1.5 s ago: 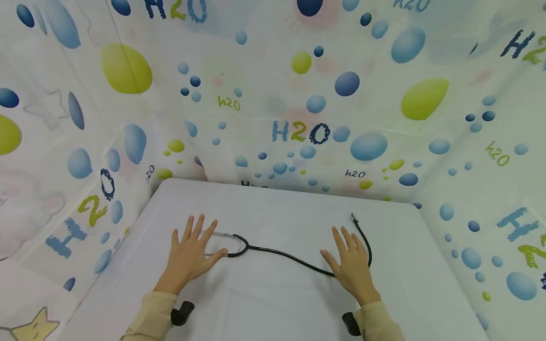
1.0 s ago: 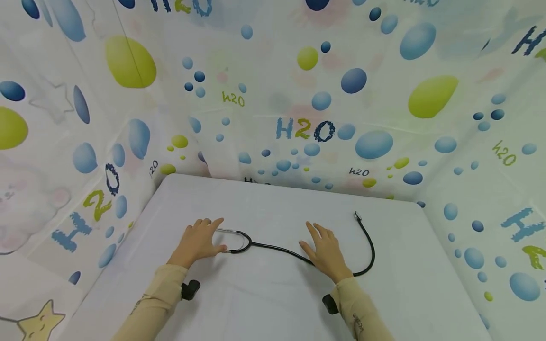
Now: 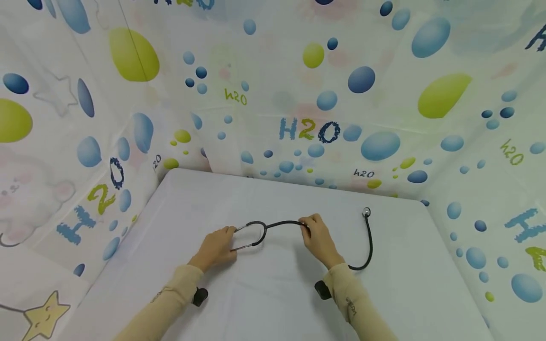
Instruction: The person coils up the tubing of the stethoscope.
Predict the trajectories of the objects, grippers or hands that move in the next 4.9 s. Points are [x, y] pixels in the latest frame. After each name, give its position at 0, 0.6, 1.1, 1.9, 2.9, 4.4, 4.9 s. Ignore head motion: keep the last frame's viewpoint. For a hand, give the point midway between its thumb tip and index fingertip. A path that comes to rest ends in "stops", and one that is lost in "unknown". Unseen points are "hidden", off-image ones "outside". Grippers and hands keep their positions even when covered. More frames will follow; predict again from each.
stethoscope with black tubing: [292, 223] [297, 226] [289, 243] [290, 257] [297, 263] [293, 261] [294, 261]
left hand: [228, 241] [240, 245] [255, 237] [260, 256] [273, 264] [264, 254] [270, 255]
right hand: [294, 224] [302, 238] [292, 262] [282, 247] [281, 245] [282, 257] [280, 248]

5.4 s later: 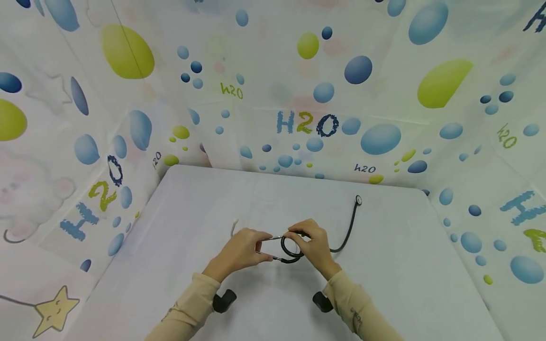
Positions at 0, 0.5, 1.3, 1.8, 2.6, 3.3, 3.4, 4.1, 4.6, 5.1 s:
stethoscope with black tubing: [290, 253] [292, 253] [293, 253] [293, 253] [291, 249] [284, 235] [281, 232] [280, 230] [281, 230] [285, 236]
left hand: [266, 249] [269, 247] [271, 249] [272, 249] [270, 245] [262, 236] [260, 234] [258, 232] [261, 230] [266, 235]
right hand: [281, 234] [281, 233] [283, 233] [283, 234] [294, 230] [288, 240] [287, 244] [279, 263] [278, 264] [286, 249]

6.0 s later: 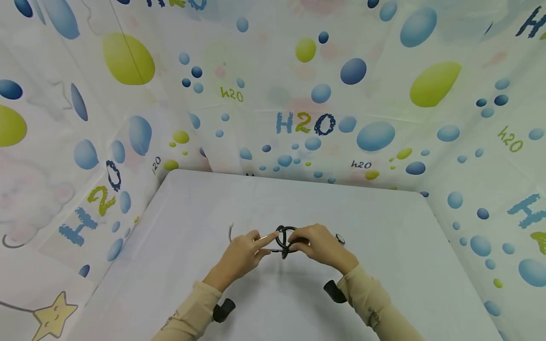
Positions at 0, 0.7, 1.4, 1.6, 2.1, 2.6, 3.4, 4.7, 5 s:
stethoscope with black tubing: [286, 242] [287, 244] [286, 244] [286, 245] [284, 246] [286, 248] [293, 253] [298, 261] [299, 260]
left hand: [268, 243] [269, 247] [265, 248] [266, 249] [263, 247] [263, 250] [272, 255] [279, 267] [279, 266]
right hand: [282, 247] [279, 248] [280, 251] [280, 250] [282, 247] [279, 241] [283, 243] [291, 243] [291, 238]

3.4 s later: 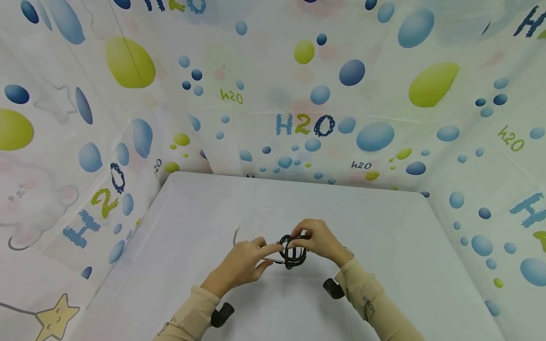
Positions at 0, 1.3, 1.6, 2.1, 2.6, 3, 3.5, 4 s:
stethoscope with black tubing: [293, 253] [298, 261] [299, 260] [292, 246] [282, 233] [282, 233] [277, 227] [281, 236]
left hand: [272, 255] [279, 268] [279, 266] [273, 254] [264, 240] [263, 239] [259, 234] [265, 242]
right hand: [283, 243] [291, 243] [291, 238] [293, 239] [289, 246] [286, 253] [287, 265] [292, 257]

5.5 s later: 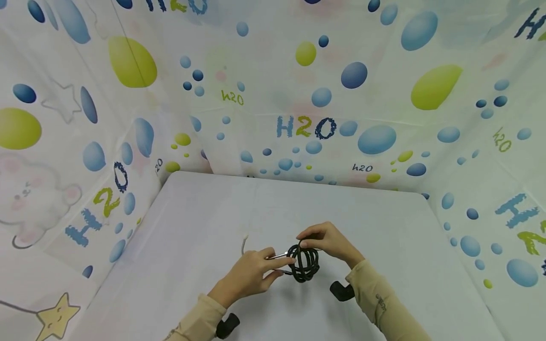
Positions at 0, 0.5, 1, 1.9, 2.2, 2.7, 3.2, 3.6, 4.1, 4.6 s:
stethoscope with black tubing: [302, 263] [301, 263] [299, 262] [299, 251] [300, 252] [291, 246] [291, 238] [292, 242] [292, 243] [294, 250]
left hand: [281, 268] [281, 268] [279, 268] [279, 257] [279, 258] [273, 252] [272, 244] [274, 247] [274, 249] [277, 253]
right hand: [292, 243] [291, 245] [290, 243] [287, 243] [288, 233] [294, 222] [291, 215] [290, 225] [287, 235] [288, 242]

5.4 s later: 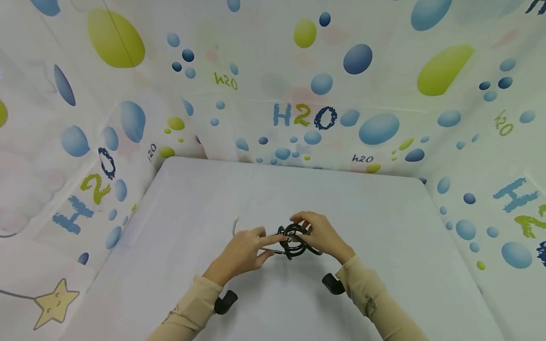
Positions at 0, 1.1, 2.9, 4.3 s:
right hand: [287, 227] [286, 229] [293, 224] [311, 239]

